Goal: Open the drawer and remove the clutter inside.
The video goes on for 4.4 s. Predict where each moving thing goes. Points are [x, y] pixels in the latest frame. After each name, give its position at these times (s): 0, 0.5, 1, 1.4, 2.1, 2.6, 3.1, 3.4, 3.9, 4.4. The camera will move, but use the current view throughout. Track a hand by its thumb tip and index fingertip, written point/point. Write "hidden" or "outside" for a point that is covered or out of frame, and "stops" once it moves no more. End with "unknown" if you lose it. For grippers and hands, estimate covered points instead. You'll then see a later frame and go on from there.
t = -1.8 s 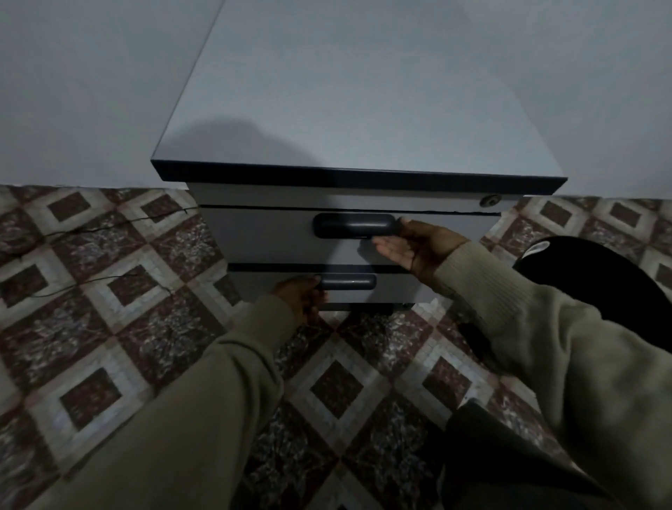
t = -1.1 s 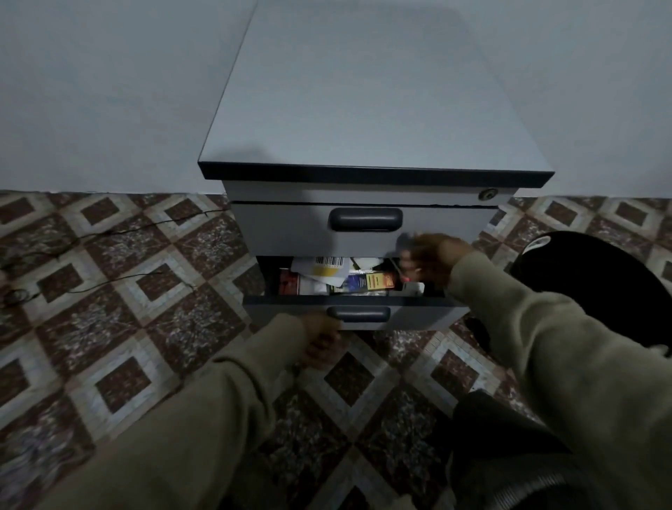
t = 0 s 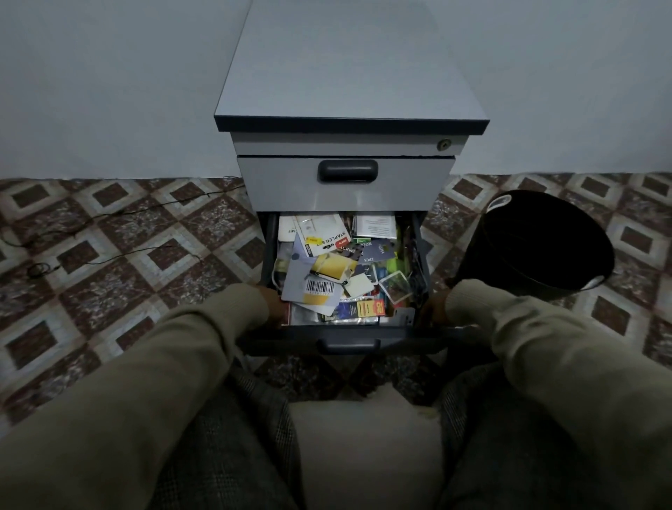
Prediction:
black waste bin: [541, 250] [541, 250] [541, 250] [532, 251] [523, 250] [491, 280] [496, 281] [500, 276] stops

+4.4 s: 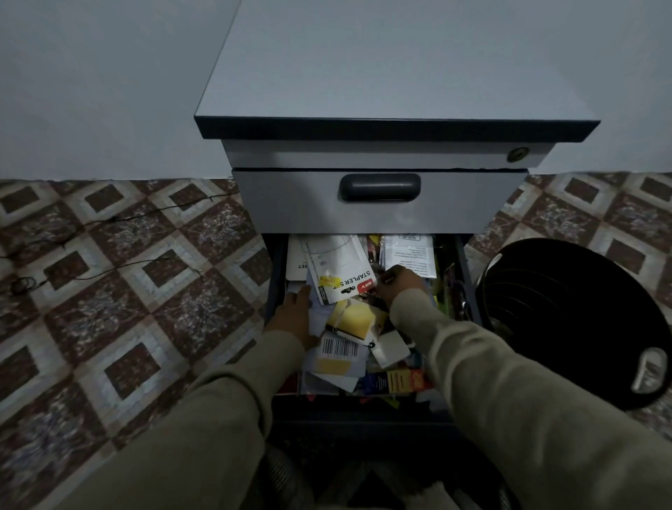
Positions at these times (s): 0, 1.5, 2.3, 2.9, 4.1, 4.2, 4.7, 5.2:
white stapler package with yellow sticker: [339, 267] [394, 289] [503, 294] [633, 312] hidden hidden [552, 371] [552, 371]
lavender card with barcode: [332, 342] [325, 321] [371, 306] [502, 309] [498, 320] stops
yellow and black packet: [356, 320] [356, 320] [450, 332] [543, 346] hidden hidden hidden hidden
narrow white card: [390, 348] [390, 348] [390, 348] [390, 348] [390, 348] [390, 348] [390, 348] [408, 318]
left hand: [322, 337]/[306, 281] [319, 332]/[292, 296] [372, 302]/[359, 277] [524, 311]/[505, 275] [356, 337]/[339, 303] [354, 340]/[331, 310] [348, 357]/[317, 307] [328, 351]/[293, 293]
right hand: [374, 283]/[382, 279] [419, 315]/[430, 300] [534, 326]/[543, 300] [661, 346]/[656, 331] [442, 337]/[441, 321] [423, 342]/[433, 323] [379, 343]/[406, 322] [420, 335]/[432, 319]

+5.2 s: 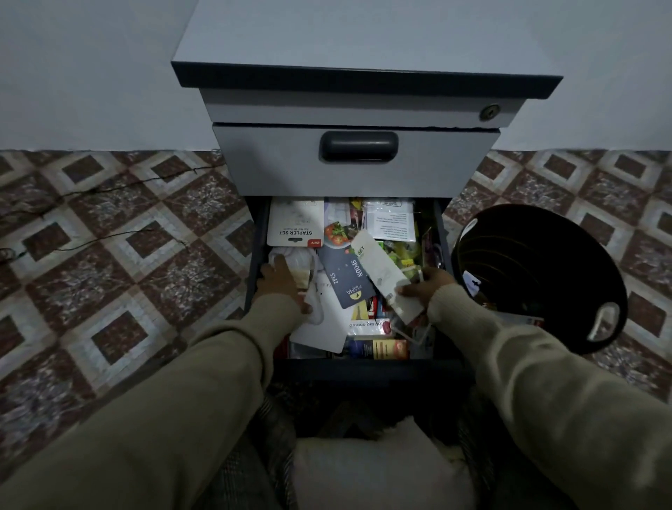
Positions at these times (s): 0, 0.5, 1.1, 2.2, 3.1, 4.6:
narrow white card: [386, 276] [372, 261] [372, 279] [589, 289] hidden hidden
dark blue card with food picture: [343, 265] [343, 265] [349, 259] [549, 288] hidden hidden
clear plastic blister pack: [304, 289] [313, 300] [312, 291] [493, 286] hidden [481, 292]
plain white backing card: [324, 324] [324, 324] [324, 324] [324, 324] [324, 324] [310, 280]
clear wrapper with green label: [376, 257] [376, 257] [376, 257] [376, 257] [376, 257] [358, 264]
left hand: [310, 308]/[277, 255] [313, 307]/[281, 276] [321, 301]/[291, 275] [518, 273]/[488, 247] [358, 278]/[341, 252] [310, 269]/[301, 259]
right hand: [397, 291]/[410, 278] [344, 280]/[389, 253] [359, 282]/[373, 265] [574, 279]/[590, 274] [424, 268]/[437, 259] [382, 303]/[377, 257]

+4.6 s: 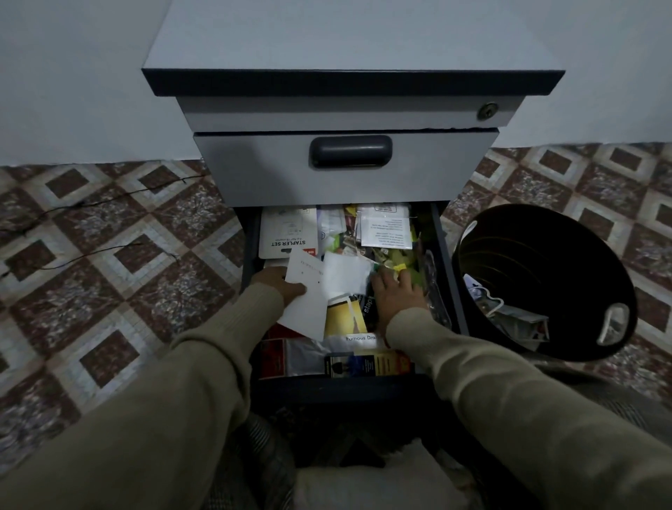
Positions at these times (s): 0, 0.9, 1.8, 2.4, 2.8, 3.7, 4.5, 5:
plain white backing card: [304, 294] [309, 282] [492, 258] [518, 305] hidden hidden hidden hidden
clear wrapper with green label: [355, 273] [366, 272] [578, 231] [574, 327] hidden hidden hidden hidden
white stapler set card: [289, 232] [289, 232] [289, 232] [289, 232] [289, 232] [289, 232] [291, 239] [303, 285]
clear bag with printed white label: [384, 226] [384, 226] [384, 226] [384, 226] [384, 226] [384, 226] [382, 233] [380, 302]
left hand: [305, 282]/[295, 271] [306, 268]/[296, 255] [487, 245]/[469, 225] [488, 256]/[482, 250] [382, 259]/[381, 253] [296, 255]/[297, 217] [298, 270]/[304, 230] [307, 334]/[324, 268]
right hand: [382, 314]/[374, 266] [415, 269]/[404, 245] [610, 246]/[599, 231] [580, 269]/[572, 255] [467, 264]/[466, 254] [397, 260]/[390, 215] [398, 272]/[376, 236] [389, 344]/[401, 319]

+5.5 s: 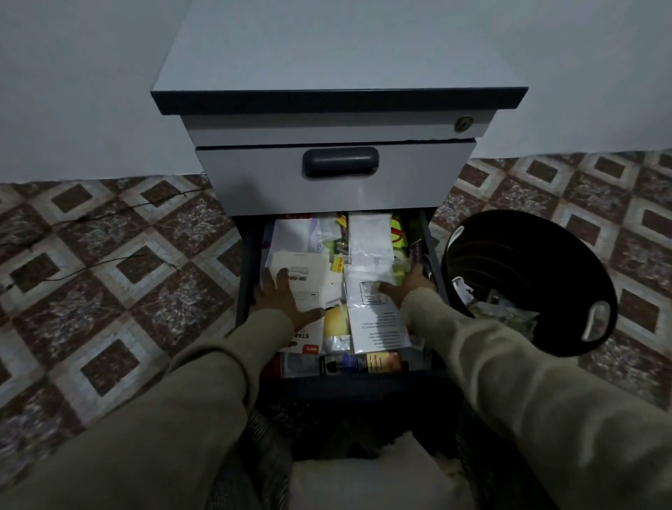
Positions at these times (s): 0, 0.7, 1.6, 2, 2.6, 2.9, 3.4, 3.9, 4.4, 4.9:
white stapler set card: [298, 301] [300, 294] [369, 251] [463, 241] [471, 293] stops
clear bag with printed white label: [376, 311] [362, 307] [422, 264] [529, 261] [506, 316] [506, 316] [506, 316] [506, 316] [506, 316] hidden
long white paper sleeve: [291, 236] [291, 236] [291, 236] [291, 236] [291, 236] [291, 236] [291, 236] [293, 253] [300, 251] [335, 250]
black stapler package: [366, 297] [366, 297] [366, 297] [366, 297] [366, 297] [366, 297] [366, 297] [367, 286] [376, 279] [411, 264]
left hand: [323, 312]/[282, 264] [295, 314]/[254, 255] [376, 268]/[357, 241] [481, 259]/[457, 229] [432, 261]/[419, 240] [360, 275]/[347, 254] [310, 305]/[273, 271] [289, 292]/[278, 280] [282, 290]/[280, 272] [314, 294]/[309, 271]
right hand: [373, 286]/[414, 265] [374, 281]/[408, 288] [447, 261]/[473, 251] [571, 263]/[600, 249] [516, 264]/[534, 248] [428, 280]/[440, 262] [393, 302]/[400, 295] [344, 300]/[398, 277] [363, 294]/[394, 277] [397, 275]/[416, 266]

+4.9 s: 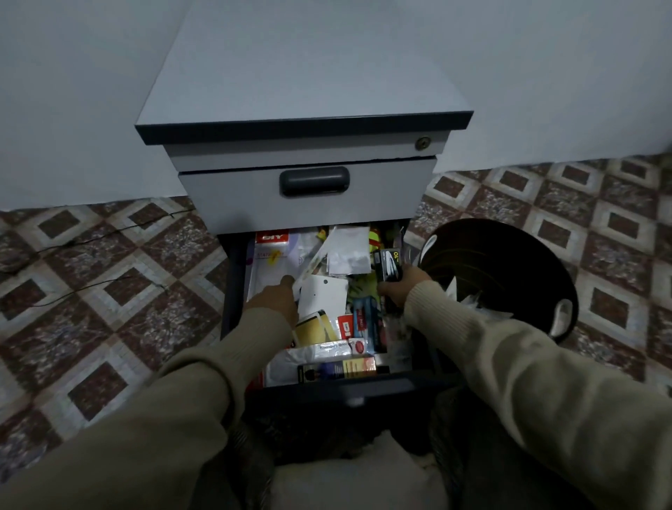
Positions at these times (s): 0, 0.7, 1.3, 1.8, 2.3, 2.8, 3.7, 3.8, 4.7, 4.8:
long white paper sleeve: [314, 261] [465, 241] [477, 299] hidden hidden hidden hidden hidden hidden hidden
black stapler package: [387, 271] [505, 266] [508, 299] hidden hidden hidden hidden hidden hidden hidden
long clear wrapper with red end: [310, 358] [310, 358] [310, 358] [310, 358] [310, 358] [314, 354] [269, 304] [271, 307] [289, 317] [300, 312]
light blue packet: [363, 321] [363, 321] [363, 321] [363, 321] [363, 321] [363, 321] [380, 328] [380, 340] [379, 302] [392, 293]
left hand: [296, 303]/[291, 282] [429, 264]/[436, 243] [445, 265]/[435, 245] [368, 285]/[369, 263] [297, 344]/[291, 325] [302, 365]/[298, 337] [258, 300]/[250, 291] [260, 301]/[252, 294] [287, 301]/[283, 291] [299, 293]/[296, 281]
right hand: [374, 282]/[393, 273] [487, 277]/[499, 264] [514, 284]/[526, 266] [427, 292]/[433, 268] [368, 334]/[377, 301] [363, 334]/[379, 302] [377, 328]/[381, 314] [382, 343]/[383, 325] [380, 305]/[388, 290] [391, 298]/[403, 283]

